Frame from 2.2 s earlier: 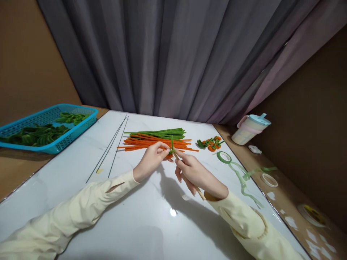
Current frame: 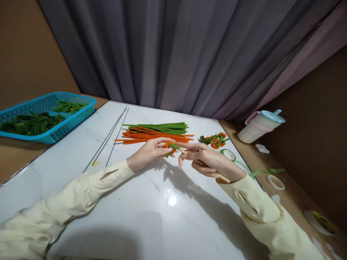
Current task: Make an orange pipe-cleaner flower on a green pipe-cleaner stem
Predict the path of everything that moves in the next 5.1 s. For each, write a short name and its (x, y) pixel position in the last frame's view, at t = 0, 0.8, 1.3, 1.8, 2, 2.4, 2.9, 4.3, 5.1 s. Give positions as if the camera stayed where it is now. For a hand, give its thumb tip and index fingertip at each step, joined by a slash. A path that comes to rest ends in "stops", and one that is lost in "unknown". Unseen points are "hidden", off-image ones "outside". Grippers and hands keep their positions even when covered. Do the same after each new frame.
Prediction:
orange pipe-cleaner flower with green stem: (171, 149) (171, 149) (171, 154) (172, 168) (174, 171) (177, 180) (178, 180) (183, 181) (183, 169)
thin wooden stick: (202, 165) (188, 156) (186, 159) (181, 165) (184, 169) hidden hidden (177, 166) (177, 166)
left hand: (174, 149)/(177, 143) (174, 147)/(179, 147) (172, 151)/(175, 148) (172, 164)/(173, 161) (175, 168)/(175, 165) (180, 177)/(179, 173) (180, 176)/(181, 175) (181, 186)/(185, 183) (178, 164)/(176, 169)
right hand: (183, 157)/(172, 152) (183, 156)/(175, 161) (183, 161)/(177, 149) (185, 167)/(183, 168) (189, 171)/(185, 171) (186, 180)/(183, 180) (185, 179)/(184, 180) (191, 184)/(192, 188) (192, 173)/(189, 178)

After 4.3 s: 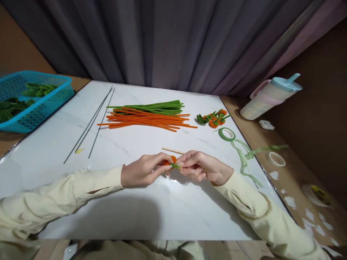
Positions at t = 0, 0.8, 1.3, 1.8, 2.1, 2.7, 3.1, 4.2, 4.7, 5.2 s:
orange pipe-cleaner flower with green stem: (172, 163) (171, 151) (170, 156) (171, 162) (170, 162) (167, 156) (165, 156) (167, 167) (166, 162) (165, 162)
left hand: (170, 169)/(174, 165) (165, 145)/(163, 151) (170, 160)/(166, 162) (166, 162)/(170, 163) (165, 160)/(168, 162) (164, 153)/(163, 158) (163, 151)/(163, 157) (160, 165)/(165, 164) (161, 159)/(163, 162) (162, 158)/(162, 163)
right hand: (180, 167)/(181, 170) (182, 155)/(178, 160) (182, 160)/(175, 163) (179, 160)/(176, 165) (177, 158)/(176, 164) (167, 163)/(168, 154) (166, 161)/(167, 156) (175, 160)/(173, 166) (167, 164)/(172, 166) (176, 163)/(171, 167)

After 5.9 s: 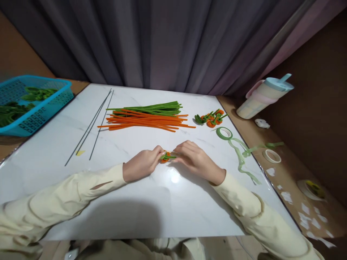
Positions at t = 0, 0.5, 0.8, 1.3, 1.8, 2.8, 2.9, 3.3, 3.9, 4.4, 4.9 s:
orange pipe-cleaner flower with green stem: (166, 157) (161, 144) (156, 136) (157, 137) (157, 139) (158, 142) (158, 142) (158, 142) (160, 143) (161, 154) (159, 159)
thin wooden stick: (170, 151) (171, 150) (177, 148) (175, 171) (172, 171) (172, 176) (172, 175) (174, 174) (169, 160) (172, 163) (172, 165)
left hand: (162, 155)/(161, 158) (158, 145)/(158, 144) (151, 137)/(152, 137) (154, 140)/(153, 140) (155, 142)/(155, 141) (156, 145)/(156, 143) (157, 145)/(156, 142) (156, 145)/(157, 141) (158, 146)/(157, 146) (158, 149)/(159, 154) (163, 151)/(158, 159)
right hand: (176, 156)/(174, 156) (176, 153)/(174, 146) (183, 152)/(174, 152) (158, 150)/(159, 149) (156, 150)/(160, 149) (156, 152)/(154, 147) (157, 152)/(156, 145) (159, 153)/(156, 144) (165, 158)/(157, 142) (172, 166)/(160, 149) (183, 175)/(160, 158)

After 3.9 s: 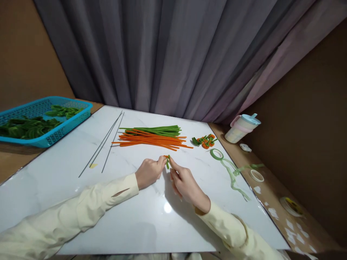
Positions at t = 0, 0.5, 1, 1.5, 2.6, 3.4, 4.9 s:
orange pipe-cleaner flower with green stem: (167, 160) (167, 169) (166, 173) (166, 173) (165, 177) (164, 178) (172, 172)
thin wooden stick: (176, 174) (178, 177) (177, 179) (175, 176) (172, 176) (177, 180) (182, 163)
left hand: (165, 162)/(163, 162) (165, 164)/(165, 169) (169, 166)/(165, 174) (170, 166)/(163, 172) (164, 175)/(164, 177) (167, 178)/(163, 177) (171, 173)/(167, 176)
right hand: (172, 172)/(165, 158) (177, 180)/(167, 165) (186, 188)/(166, 173) (179, 182)/(165, 169) (181, 185)/(166, 175) (176, 181)/(166, 180) (185, 166)/(180, 161)

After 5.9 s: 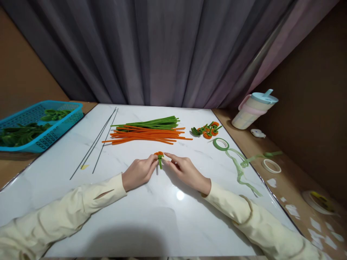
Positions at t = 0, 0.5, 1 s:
right hand: (167, 162)/(162, 155) (167, 164)/(159, 154) (174, 171)/(161, 156)

